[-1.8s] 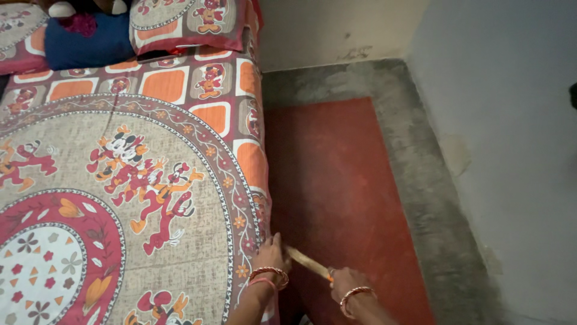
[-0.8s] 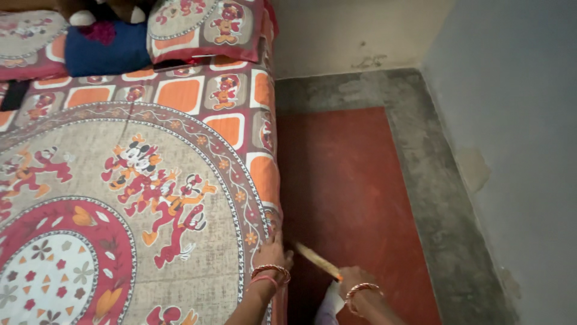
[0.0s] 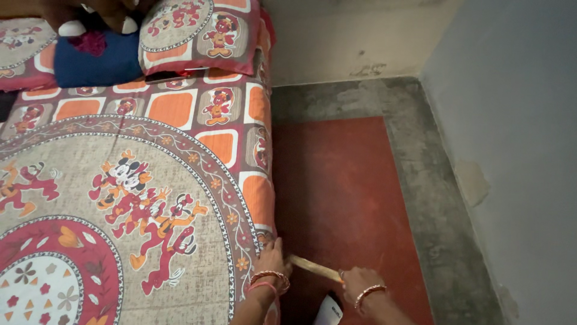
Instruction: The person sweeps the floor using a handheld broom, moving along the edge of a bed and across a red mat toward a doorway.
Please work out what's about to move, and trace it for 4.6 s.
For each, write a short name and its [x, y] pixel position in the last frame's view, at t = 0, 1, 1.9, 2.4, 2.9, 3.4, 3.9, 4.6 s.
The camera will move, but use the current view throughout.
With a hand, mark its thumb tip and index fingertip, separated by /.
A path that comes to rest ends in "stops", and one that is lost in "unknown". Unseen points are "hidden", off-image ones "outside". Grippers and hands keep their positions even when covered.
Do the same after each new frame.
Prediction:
straw hand broom with orange handle: [311, 266] [316, 234] [312, 206] [295, 168] [328, 147] [280, 139] [314, 108] [323, 87]
left hand: [290, 261]/[277, 237] [290, 242]/[276, 221] [283, 209]/[271, 190] [279, 170]/[269, 155] [273, 153]/[264, 138] [266, 139]/[257, 125] [257, 117]/[251, 116] [269, 83]/[265, 81]
right hand: [349, 284]/[342, 273] [343, 262]/[346, 261] [338, 232]/[338, 229] [323, 195]/[322, 191] [336, 174]/[340, 179] [299, 159]/[300, 154] [316, 132]/[320, 137] [326, 111]/[327, 120]

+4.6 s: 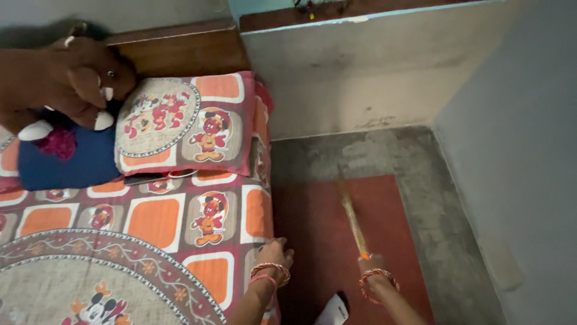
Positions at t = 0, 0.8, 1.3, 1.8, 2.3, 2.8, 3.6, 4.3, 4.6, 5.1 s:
straw hand broom with orange handle: [352, 219] [355, 192] [303, 197] [326, 151] [307, 151] [282, 134] [299, 120] [344, 106] [300, 115] [360, 107]
left hand: [291, 250]/[284, 239] [294, 214]/[286, 205] [293, 187]/[287, 179] [288, 157]/[284, 150] [274, 141]/[271, 135] [268, 130]/[265, 125] [273, 119]/[270, 115] [276, 97]/[275, 94] [291, 86]/[291, 84] [299, 84]/[297, 84]
right hand: [360, 260]/[361, 267] [363, 227]/[363, 235] [326, 210]/[328, 220] [333, 183]/[336, 189] [326, 174]/[325, 184] [293, 152]/[295, 161] [304, 141]/[306, 148] [334, 137]/[334, 145] [326, 131]/[327, 138] [356, 147]/[357, 152]

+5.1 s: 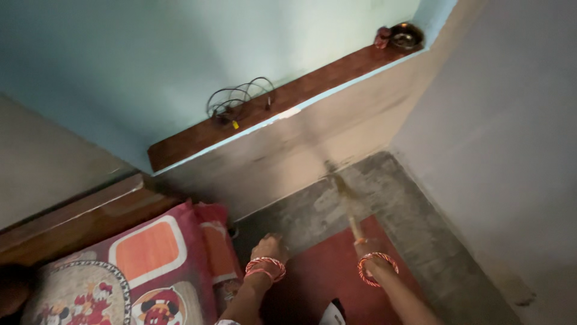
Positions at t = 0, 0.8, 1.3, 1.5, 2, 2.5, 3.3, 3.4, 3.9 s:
straw hand broom with orange handle: [350, 209] [353, 200] [354, 194] [355, 191] [366, 198] [373, 187] [399, 191] [390, 183] [385, 197]
left hand: [284, 248]/[281, 242] [301, 212]/[301, 207] [293, 197]/[296, 192] [292, 191]/[293, 185] [292, 192]/[294, 186] [324, 189]/[324, 178] [331, 185]/[331, 174] [335, 186]/[336, 175] [326, 168]/[328, 161]

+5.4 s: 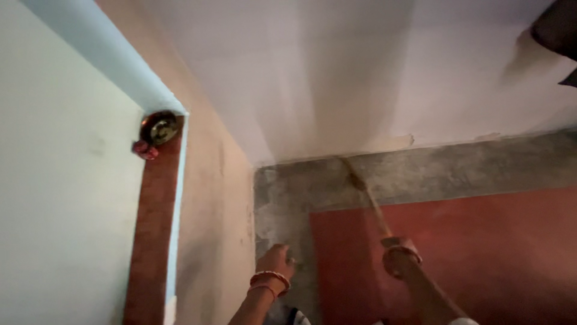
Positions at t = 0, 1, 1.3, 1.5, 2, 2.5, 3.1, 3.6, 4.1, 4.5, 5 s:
straw hand broom with orange handle: [371, 200] [398, 220] [372, 272] [418, 252] [377, 292] [416, 268] [462, 309] outside [534, 297] outside outside
left hand: [292, 258]/[285, 246] [359, 256]/[351, 243] [376, 256]/[369, 242] [381, 258]/[373, 244] [386, 266]/[379, 251] [382, 280]/[376, 263] [412, 291]/[405, 272] [450, 296]/[441, 277] [471, 293]/[463, 275] [487, 298]/[479, 281] [515, 301]/[507, 283]
right hand: [363, 262]/[367, 258] [415, 289]/[418, 284] [419, 315]/[421, 311] [457, 321]/[460, 318] outside outside outside outside outside outside outside

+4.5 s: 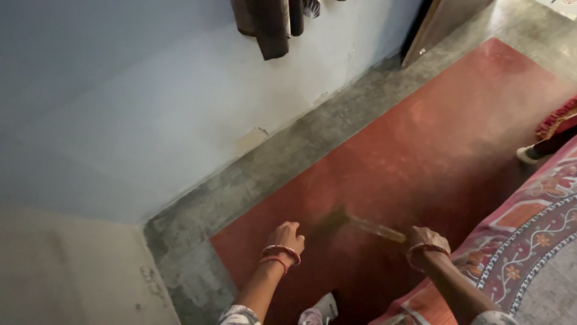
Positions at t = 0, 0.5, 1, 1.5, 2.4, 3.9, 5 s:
straw hand broom with orange handle: [362, 224] [368, 230] [380, 192] [411, 165] [352, 153] [313, 142] [255, 171]
left hand: [300, 234]/[295, 223] [319, 223]/[314, 211] [330, 218]/[325, 207] [338, 199]/[334, 190] [323, 184]/[318, 176] [304, 180]/[295, 177] [283, 191]/[275, 187]
right hand: [404, 239]/[409, 244] [414, 230]/[430, 235] [433, 223]/[435, 230] [441, 214]/[441, 215] [393, 186]/[395, 190] [342, 173]/[343, 172] [300, 176]/[301, 176]

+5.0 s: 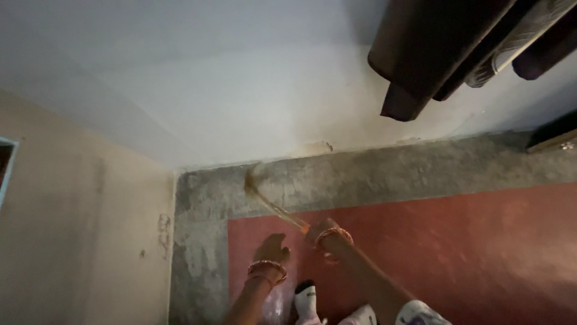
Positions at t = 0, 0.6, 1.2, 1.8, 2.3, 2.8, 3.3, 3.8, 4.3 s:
straw hand broom with orange handle: [272, 207] [347, 192] [392, 194] [376, 204] [435, 209] [494, 250] [442, 273] [467, 261] [527, 299]
left hand: [287, 248]/[282, 235] [297, 242]/[292, 233] [317, 241]/[312, 229] [354, 237]/[348, 224] [371, 245]/[366, 231] [397, 248]/[392, 234] [414, 246]/[414, 233] [421, 248]/[421, 236] [447, 260]/[446, 249]
right hand: [314, 241]/[315, 238] [344, 243]/[347, 242] [403, 241]/[405, 243] [412, 255]/[414, 259] [438, 265]/[440, 269] [498, 297]/[498, 304] [496, 321]/outside outside outside

